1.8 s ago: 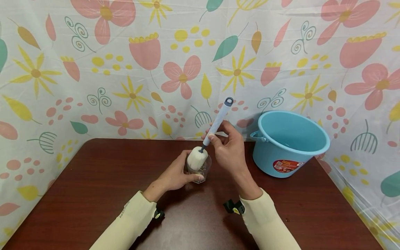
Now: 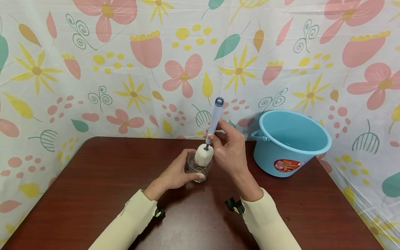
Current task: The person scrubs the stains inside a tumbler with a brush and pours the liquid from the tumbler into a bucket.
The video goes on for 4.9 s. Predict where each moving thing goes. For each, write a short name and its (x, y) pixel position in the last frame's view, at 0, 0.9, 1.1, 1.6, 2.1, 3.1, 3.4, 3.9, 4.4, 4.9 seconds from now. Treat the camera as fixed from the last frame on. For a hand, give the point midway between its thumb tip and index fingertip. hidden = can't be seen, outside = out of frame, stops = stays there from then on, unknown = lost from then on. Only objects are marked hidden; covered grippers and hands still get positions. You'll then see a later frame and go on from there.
sponge brush with light blue handle: (211, 132) (210, 133) (210, 133) (206, 137) (203, 140) (202, 140) (202, 140) (204, 138) (210, 132) (209, 132)
right hand: (215, 129) (214, 130) (213, 130) (209, 135) (207, 138) (206, 141) (206, 141) (208, 137) (212, 131) (212, 131)

